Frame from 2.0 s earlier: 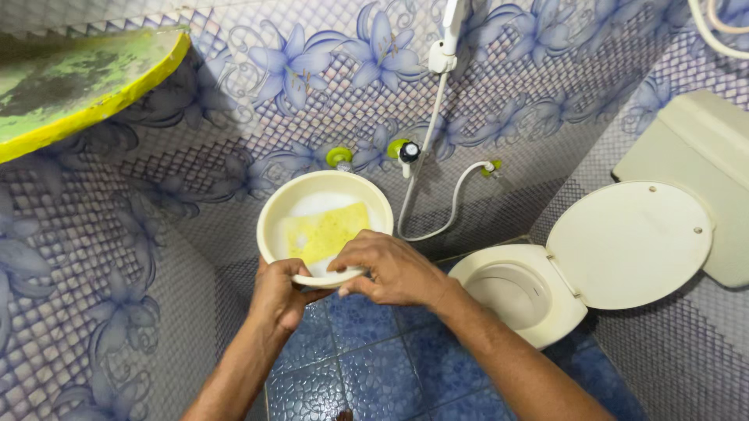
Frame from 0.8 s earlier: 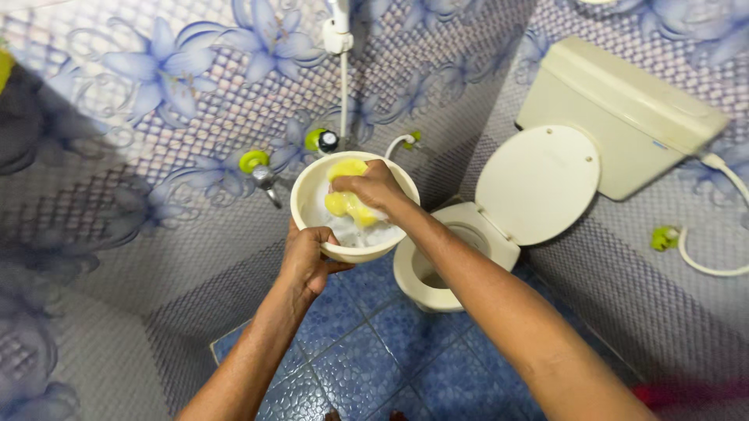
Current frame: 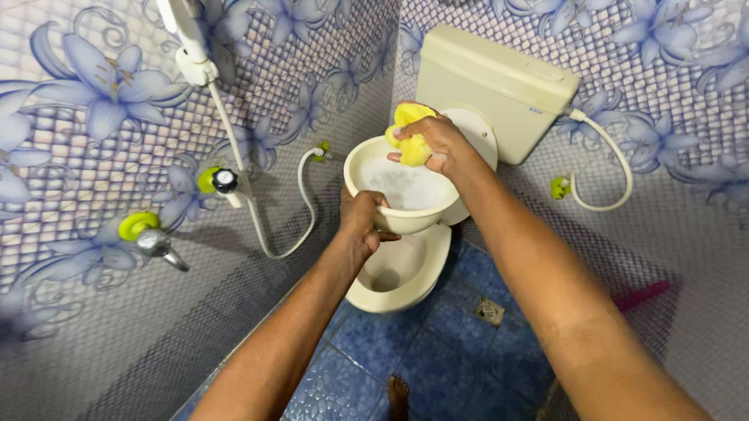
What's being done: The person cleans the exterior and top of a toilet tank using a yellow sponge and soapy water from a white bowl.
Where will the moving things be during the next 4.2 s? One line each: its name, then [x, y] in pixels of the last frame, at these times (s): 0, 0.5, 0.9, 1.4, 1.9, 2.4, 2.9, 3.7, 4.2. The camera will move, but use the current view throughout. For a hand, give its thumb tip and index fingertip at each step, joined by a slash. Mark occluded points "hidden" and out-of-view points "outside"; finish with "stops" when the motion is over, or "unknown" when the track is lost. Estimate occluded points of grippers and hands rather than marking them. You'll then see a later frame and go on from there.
cream plastic bowl: [401, 185] [419, 141] [384, 135] [399, 115] [396, 120] [377, 136] [360, 144] [334, 168] [346, 204]
yellow sponge: [411, 133] [399, 152] [389, 124] [475, 60] [453, 40] [369, 77] [369, 89] [368, 112] [351, 229]
left hand: [384, 203]/[359, 174] [407, 159]/[377, 139] [379, 149]/[370, 136] [389, 129]/[378, 122] [386, 134]/[364, 116] [370, 152]/[366, 144] [346, 167]/[345, 159] [323, 193]/[311, 173] [329, 233]/[312, 191]
right hand: [399, 136]/[399, 107] [403, 167]/[399, 154] [380, 97]/[376, 96] [477, 32]/[478, 22] [454, 2]/outside [359, 45]/[364, 63] [355, 182]/[343, 170] [350, 103]/[349, 97] [344, 233]/[335, 214]

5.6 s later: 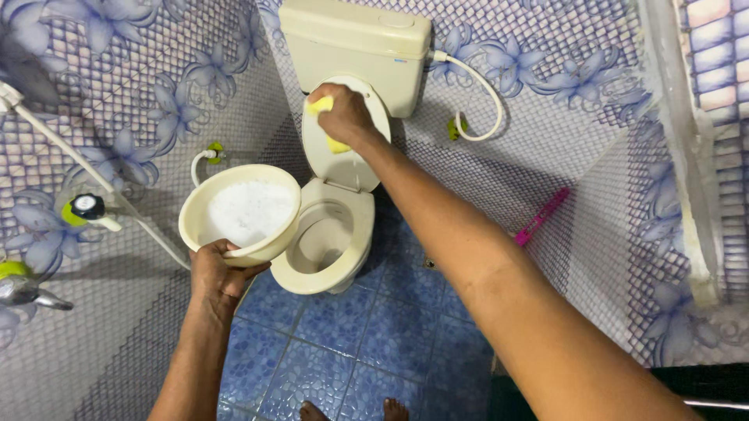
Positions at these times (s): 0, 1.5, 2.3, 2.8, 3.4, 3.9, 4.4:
cream plastic bowl: [241, 214] [268, 197] [276, 210] [234, 201] [251, 199] [262, 189] [202, 209]
yellow sponge: [328, 122] [327, 41] [275, 198] [290, 61] [266, 165] [270, 136] [281, 105]
left hand: [233, 252]/[221, 233] [256, 228]/[258, 220] [264, 239]/[269, 230] [224, 236]/[231, 228] [239, 227]/[253, 217] [249, 219]/[260, 207] [193, 246]/[198, 234]
right hand: [318, 116]/[311, 102] [326, 53]/[321, 8] [272, 204]/[257, 190] [292, 48]/[298, 32] [235, 153]/[248, 151] [268, 145]/[263, 113] [292, 101]/[290, 82]

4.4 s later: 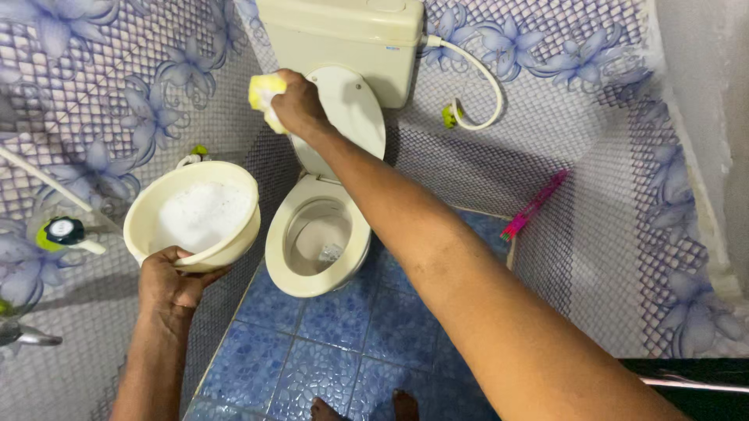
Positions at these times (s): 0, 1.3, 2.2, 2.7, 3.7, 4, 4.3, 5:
cream plastic bowl: [192, 216] [277, 237] [277, 234] [260, 223] [313, 148] [313, 150] [302, 136] [302, 105]
yellow sponge: [268, 98] [286, 261] [268, 155] [283, 175] [310, 164] [314, 137] [307, 113] [317, 70]
left hand: [186, 258]/[190, 243] [267, 274]/[263, 256] [273, 276]/[267, 258] [252, 260]/[246, 244] [289, 177]/[284, 159] [296, 172]/[296, 158] [289, 164]/[298, 162] [283, 125]/[292, 126]
right hand: [280, 93]/[275, 71] [285, 264]/[265, 263] [252, 147]/[258, 134] [283, 181]/[269, 148] [315, 180]/[304, 156] [321, 132]/[306, 114] [298, 116]/[305, 86] [326, 58]/[332, 50]

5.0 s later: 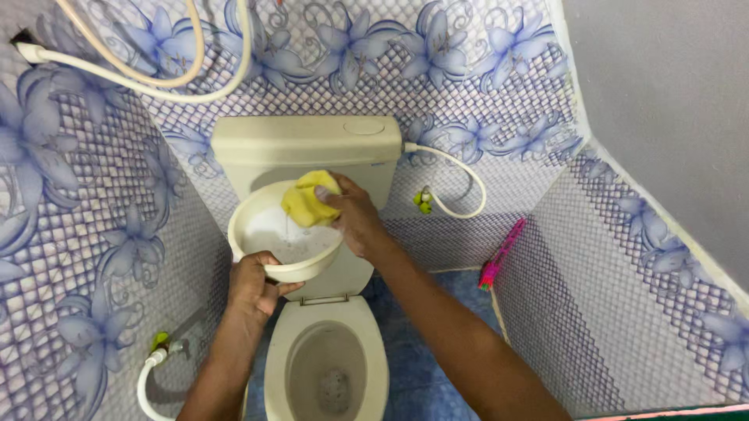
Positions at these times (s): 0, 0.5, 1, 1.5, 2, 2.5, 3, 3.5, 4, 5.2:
cream plastic bowl: [287, 230] [290, 198] [270, 185] [271, 152] [268, 112] [259, 109] [266, 110] [269, 113] [268, 103] [265, 108]
yellow sponge: [310, 199] [392, 132] [365, 136] [347, 142] [330, 144] [341, 140] [325, 148] [347, 148] [349, 141] [344, 142]
left hand: [272, 261]/[279, 255] [272, 225]/[275, 214] [252, 215]/[262, 207] [254, 177]/[263, 177] [254, 133]/[264, 131] [244, 132]/[258, 133] [259, 123]/[262, 127] [259, 118]/[261, 128] [259, 107]/[256, 123] [259, 115]/[255, 132]
right hand: [322, 188]/[318, 173] [382, 131]/[393, 109] [359, 127]/[368, 112] [349, 127]/[352, 110] [350, 138]/[347, 116] [358, 128]/[359, 113] [341, 142]/[335, 126] [353, 142]/[348, 127] [354, 139]/[351, 123] [349, 142]/[341, 125]

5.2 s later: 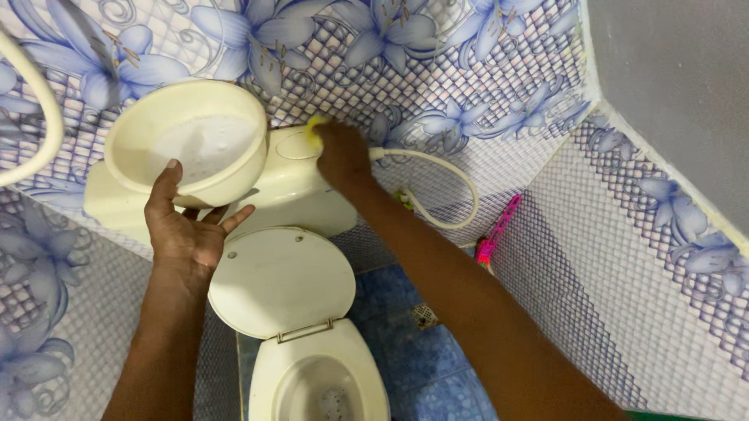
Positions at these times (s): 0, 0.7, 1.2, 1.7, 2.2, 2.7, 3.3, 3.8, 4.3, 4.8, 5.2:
cream plastic bowl: [186, 143] [181, 147] [196, 141] [191, 148] [238, 246] [279, 279] [325, 399] [358, 396] [358, 403] [331, 358] [323, 371]
yellow sponge: [315, 132] [189, 116] [199, 151] [338, 406] [338, 406] [338, 406] [338, 406] [338, 406] [338, 406] [337, 371] [334, 381]
white toilet lid: [282, 283] [282, 283] [282, 283] [282, 283] [290, 297] [304, 324] [326, 408] [331, 394] stops
left hand: [174, 165]/[184, 174] [168, 169]/[181, 177] [146, 183]/[176, 176] [173, 219]/[187, 212] [268, 253]/[264, 246] [287, 294]/[278, 264] outside outside outside [333, 374]/[324, 358] [328, 355]/[322, 361]
right hand: [320, 153]/[304, 134] [196, 133]/[172, 101] [189, 171]/[176, 154] [230, 207]/[206, 190] [282, 306]/[259, 289] [297, 339]/[287, 324] outside outside/[352, 420] outside [346, 401]/[340, 394] [339, 399]/[329, 393]

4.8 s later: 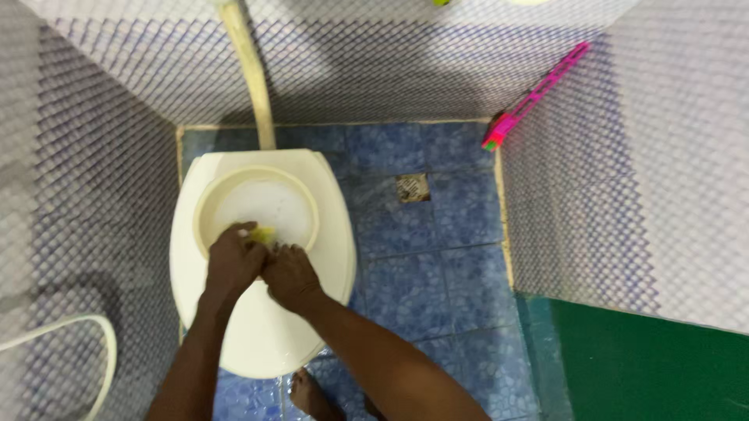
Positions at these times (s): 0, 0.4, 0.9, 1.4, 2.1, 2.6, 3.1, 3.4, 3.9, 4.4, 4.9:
cream plastic bowl: [256, 220] [240, 233] stops
yellow sponge: [260, 236] [260, 253] [234, 244] [191, 184] [87, 191] [12, 272] outside outside outside outside [23, 100]
left hand: [259, 244]/[253, 224] [264, 227]/[257, 234] [219, 235]/[225, 218] [177, 196]/[198, 178] [90, 161]/[141, 152] [152, 227]/[181, 216] [19, 202]/[50, 179] outside/[30, 197] [68, 125]/[148, 105] outside outside
right hand: [274, 280]/[269, 272] [266, 276]/[255, 268] [248, 233]/[247, 222] [171, 202]/[194, 165] [89, 148]/[124, 156] [1, 276]/outside outside outside [67, 151]/[61, 105] outside [9, 49]/outside

